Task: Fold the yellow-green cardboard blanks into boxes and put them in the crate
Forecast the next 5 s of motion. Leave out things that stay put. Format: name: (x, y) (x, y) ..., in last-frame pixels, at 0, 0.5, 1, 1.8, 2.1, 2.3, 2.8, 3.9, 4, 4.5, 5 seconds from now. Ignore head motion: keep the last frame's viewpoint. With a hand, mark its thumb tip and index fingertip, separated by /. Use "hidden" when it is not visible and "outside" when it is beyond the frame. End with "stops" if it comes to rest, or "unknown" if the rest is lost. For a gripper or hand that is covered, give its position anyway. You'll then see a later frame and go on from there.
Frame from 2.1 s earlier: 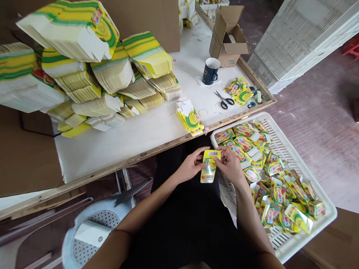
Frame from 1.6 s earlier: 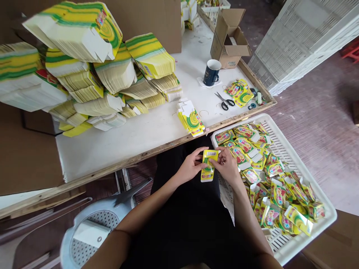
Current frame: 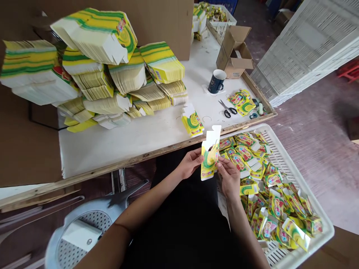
yellow-green cardboard box: (210, 157) (208, 155) (214, 158) (213, 169) (213, 170) (215, 171) (217, 167) hidden hidden hidden hidden
yellow-green cardboard box: (193, 122) (193, 122) (193, 122) (193, 122) (193, 122) (193, 122) (193, 122) (195, 124) (198, 126) (210, 151) (205, 155)
left hand: (206, 159)/(214, 153) (208, 155)/(211, 153) (212, 161)/(208, 144) (212, 167)/(216, 155) (214, 169)/(217, 154) (215, 169)/(218, 155) (218, 167)/(223, 153) (196, 140)/(200, 135) (196, 142)/(201, 138) (201, 157)/(199, 138) (203, 157)/(210, 153)
right hand: (217, 162)/(217, 158) (214, 161)/(213, 157) (215, 161)/(221, 149) (222, 160)/(218, 156) (214, 164)/(217, 154) (216, 162)/(217, 153) (221, 158)/(219, 151) (207, 152)/(204, 151) (210, 152)/(206, 152) (214, 158)/(218, 154) (209, 163)/(208, 157)

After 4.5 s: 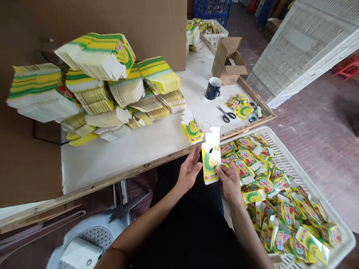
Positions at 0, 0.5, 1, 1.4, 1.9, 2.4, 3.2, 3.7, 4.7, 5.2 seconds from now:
yellow-green cardboard box: (211, 159) (205, 165) (207, 163) (211, 179) (212, 181) (216, 185) (250, 176) stops
yellow-green cardboard box: (192, 128) (192, 128) (192, 128) (192, 128) (192, 128) (192, 128) (190, 131) (191, 134) (206, 171) (209, 165)
left hand: (202, 165)/(199, 146) (204, 166)/(212, 161) (208, 167)/(197, 152) (213, 182)/(209, 167) (212, 179)/(214, 164) (218, 183)/(217, 165) (199, 147)/(200, 140) (194, 141)/(197, 140) (206, 173)/(215, 167) (211, 172)/(200, 154)
right hand: (216, 166)/(220, 162) (211, 171)/(210, 165) (211, 168)/(214, 166) (220, 171)/(218, 168) (220, 172)/(216, 166) (221, 172)/(218, 165) (215, 171)/(213, 166) (214, 172)/(211, 170) (211, 175)/(212, 169) (213, 172)/(217, 166)

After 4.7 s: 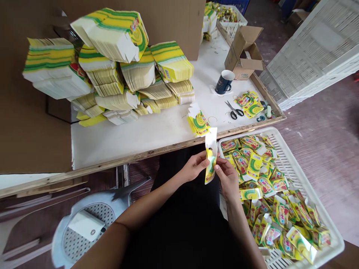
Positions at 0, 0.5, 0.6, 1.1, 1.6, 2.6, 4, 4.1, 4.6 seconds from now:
yellow-green cardboard box: (210, 159) (213, 155) (216, 159) (216, 174) (215, 171) (269, 186) stops
yellow-green cardboard box: (198, 120) (198, 120) (198, 120) (198, 120) (198, 120) (202, 127) (212, 156) (214, 160) (216, 176)
left hand: (211, 162)/(219, 157) (215, 161)/(205, 144) (215, 164)/(210, 146) (217, 173)/(218, 155) (217, 170)/(216, 155) (206, 153)/(208, 147) (211, 162)/(202, 146) (211, 165)/(205, 148) (214, 179)/(212, 157)
right hand: (214, 164)/(215, 159) (216, 162)/(221, 157) (217, 163)/(223, 152) (227, 161)/(229, 152) (217, 164)/(220, 157) (222, 156)/(218, 153) (214, 164)/(218, 158) (214, 166)/(221, 154) (222, 167)/(217, 164)

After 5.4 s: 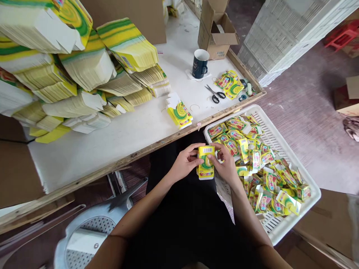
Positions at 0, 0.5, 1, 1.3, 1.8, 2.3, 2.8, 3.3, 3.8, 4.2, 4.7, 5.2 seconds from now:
yellow-green cardboard box: (179, 112) (179, 112) (179, 111) (178, 113) (177, 108) (196, 147) (198, 144) (203, 162) (201, 161) (207, 159) hidden hidden
yellow-green cardboard box: hidden hidden hidden hidden hidden (175, 109) (175, 109) (175, 109) (175, 109) (175, 109) (172, 103) (200, 140)
left hand: (207, 161)/(206, 147) (190, 133)/(186, 114) (190, 127)/(182, 110) (181, 123)/(176, 109) (180, 121)/(174, 118) (193, 152)/(205, 147) (200, 147)/(189, 132) (204, 162)/(200, 141) (204, 159)/(206, 145) (208, 155)/(206, 139) (175, 117)/(164, 106) (194, 149)/(196, 144)
right hand: (207, 154)/(207, 145) (244, 164)/(242, 159) (208, 153)/(205, 149) (209, 155)/(206, 152) (211, 147)/(208, 143) (205, 149)/(205, 148) (201, 150)/(205, 149) (210, 150)/(207, 149) (207, 153)/(208, 145) (216, 148)/(217, 143) (217, 148)/(217, 147) (202, 146)/(207, 134)

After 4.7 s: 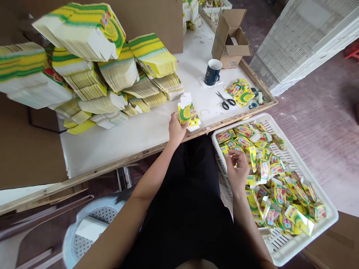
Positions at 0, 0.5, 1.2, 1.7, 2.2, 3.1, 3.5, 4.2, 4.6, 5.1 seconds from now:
yellow-green cardboard box: (186, 111) (212, 145) (216, 158) (215, 156) (212, 153) (214, 165) (213, 163) (257, 153) hidden hidden
yellow-green cardboard box: hidden (189, 113) (189, 113) (189, 113) (189, 113) (189, 113) (189, 113) (189, 113) (185, 112) (220, 146)
left hand: (187, 124)/(178, 113) (205, 154)/(207, 149) (212, 159)/(214, 155) (216, 162)/(216, 157) (210, 153)/(207, 150) (214, 169)/(214, 151) (215, 163)/(216, 149) (220, 146)/(219, 130) (185, 124)/(178, 115) (209, 152)/(213, 149)
right hand: (227, 154)/(228, 154) (212, 152)/(218, 140) (218, 156)/(226, 147) (219, 155)/(221, 149) (217, 155)/(215, 157) (222, 156)/(218, 155) (218, 158)/(217, 149) (256, 154)/(258, 151) (237, 154)/(235, 152) (220, 150)/(230, 137)

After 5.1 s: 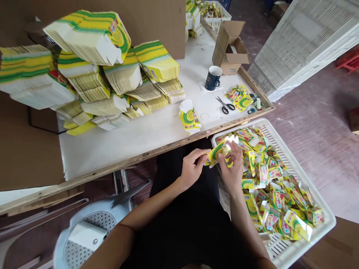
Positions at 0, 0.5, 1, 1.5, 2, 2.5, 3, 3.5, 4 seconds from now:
yellow-green cardboard box: (220, 150) (221, 152) (218, 162) (218, 160) (215, 160) (218, 169) (217, 168) (216, 167) (255, 164)
left hand: (209, 155)/(213, 152) (212, 159)/(214, 157) (217, 166)/(220, 162) (217, 164)/(219, 163) (214, 159)/(211, 157) (216, 170)/(215, 152) (216, 168)/(216, 150) (216, 166)/(218, 153) (215, 150)/(211, 135)
right hand: (220, 154)/(230, 141) (221, 157)/(229, 147) (220, 160)/(228, 155) (220, 158)/(221, 154) (219, 160)/(219, 160) (224, 160)/(221, 158) (225, 158)/(222, 152) (217, 162)/(219, 153) (255, 159)/(257, 155)

